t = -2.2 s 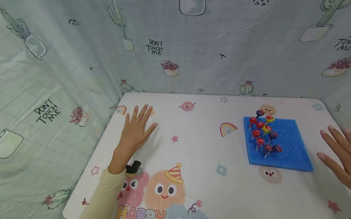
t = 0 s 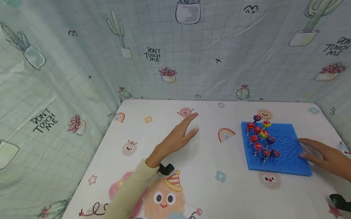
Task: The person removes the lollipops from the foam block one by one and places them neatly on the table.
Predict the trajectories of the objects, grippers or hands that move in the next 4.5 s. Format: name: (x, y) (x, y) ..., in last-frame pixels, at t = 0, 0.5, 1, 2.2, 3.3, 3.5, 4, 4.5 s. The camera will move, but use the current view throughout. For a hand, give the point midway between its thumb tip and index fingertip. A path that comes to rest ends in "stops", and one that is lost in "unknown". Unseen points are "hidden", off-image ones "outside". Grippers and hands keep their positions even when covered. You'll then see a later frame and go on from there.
red lollipop: (250, 126) (250, 126) (250, 126) (250, 126) (251, 125) (251, 125) (252, 125) (248, 116)
left hand: (197, 122) (208, 120) (223, 121) (246, 124) (252, 126) (252, 126) (253, 127) (249, 118)

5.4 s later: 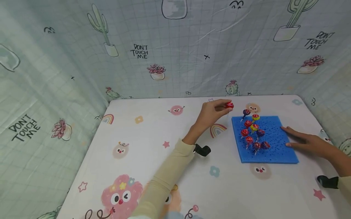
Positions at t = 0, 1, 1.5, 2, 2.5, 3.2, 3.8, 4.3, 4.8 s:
red lollipop: (230, 106) (211, 107) (194, 107) (188, 109) (179, 111) (170, 115) (167, 120) (171, 122) (171, 122)
left hand: (231, 106) (212, 106) (195, 107) (189, 108) (179, 111) (170, 116) (168, 120) (171, 122) (171, 120)

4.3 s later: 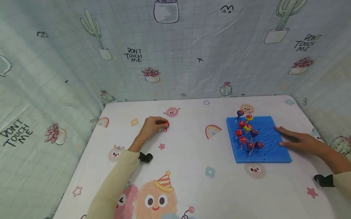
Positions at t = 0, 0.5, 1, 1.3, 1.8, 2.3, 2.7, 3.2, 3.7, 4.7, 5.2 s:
red lollipop: (239, 133) (239, 133) (239, 133) (239, 133) (239, 133) (239, 133) (239, 132) (238, 127) (222, 115) (182, 100) (178, 107)
left hand: (167, 124) (167, 122) (180, 119) (193, 121) (217, 125) (234, 132) (240, 134) (239, 128) (223, 117) (184, 100) (179, 107)

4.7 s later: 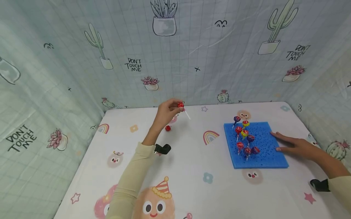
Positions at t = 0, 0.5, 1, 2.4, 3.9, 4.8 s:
red lollipop: (180, 106) (176, 113) (177, 121) (172, 129) stops
left hand: (182, 106) (177, 113) (177, 122) (173, 131) (174, 130) (173, 125)

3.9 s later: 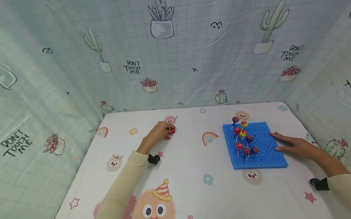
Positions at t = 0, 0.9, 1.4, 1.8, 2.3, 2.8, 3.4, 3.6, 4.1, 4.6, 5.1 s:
pink lollipop: (239, 146) (239, 146) (239, 146) (239, 146) (241, 147) (240, 143) (227, 132) (219, 131) (200, 127) (181, 121) (176, 121)
left hand: (172, 131) (172, 125) (206, 132) (230, 141) (239, 147) (240, 144) (228, 133) (219, 131) (200, 128) (182, 120) (175, 121)

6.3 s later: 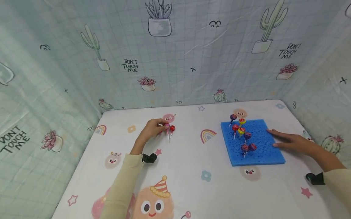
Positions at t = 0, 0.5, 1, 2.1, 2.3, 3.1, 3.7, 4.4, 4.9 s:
pink lollipop: (167, 127) (170, 127) (176, 127) (177, 127) (176, 125) (172, 126) stops
left hand: (167, 126) (170, 127) (176, 127) (177, 127) (176, 125) (172, 126) (172, 125) (207, 127) (239, 144)

